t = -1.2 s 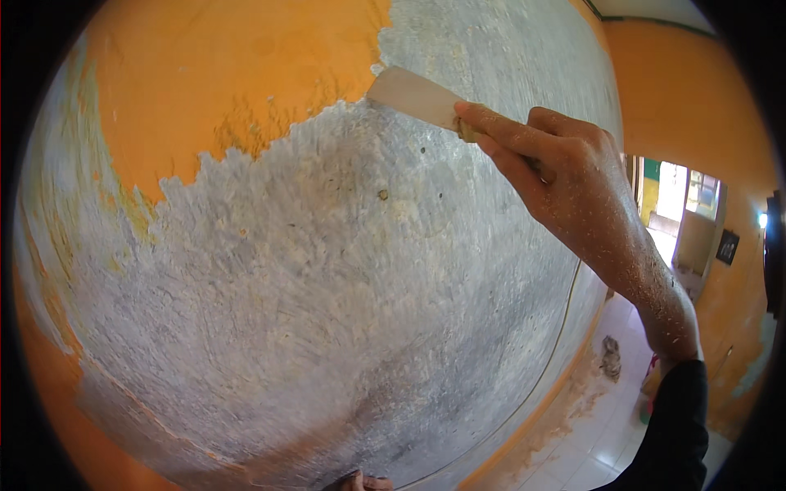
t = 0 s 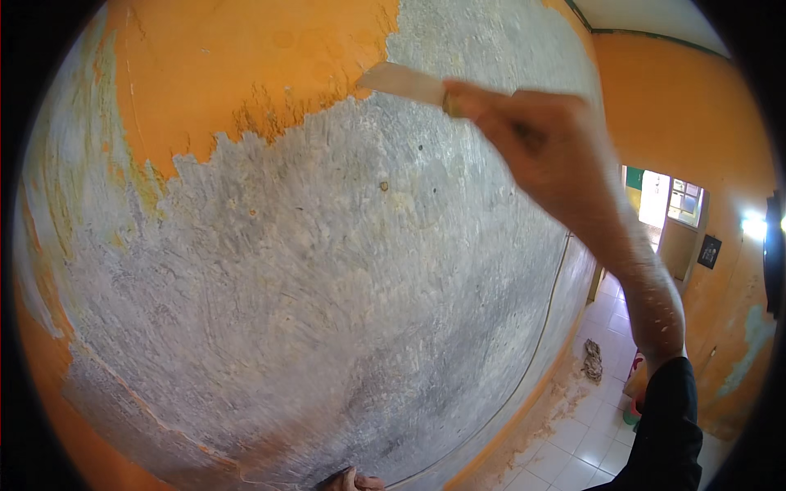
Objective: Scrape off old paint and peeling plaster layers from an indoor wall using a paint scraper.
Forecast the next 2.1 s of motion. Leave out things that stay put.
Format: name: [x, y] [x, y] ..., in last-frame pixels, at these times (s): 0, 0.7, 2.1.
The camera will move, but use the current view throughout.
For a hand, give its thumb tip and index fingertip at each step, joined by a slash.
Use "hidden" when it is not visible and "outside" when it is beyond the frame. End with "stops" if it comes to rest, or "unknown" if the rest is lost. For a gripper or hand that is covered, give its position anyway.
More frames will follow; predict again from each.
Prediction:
metal paint scraper: [424, 88] [438, 114] [422, 111]
left hand: [358, 480]/[348, 471] [360, 482]/[352, 473] outside/[355, 474]

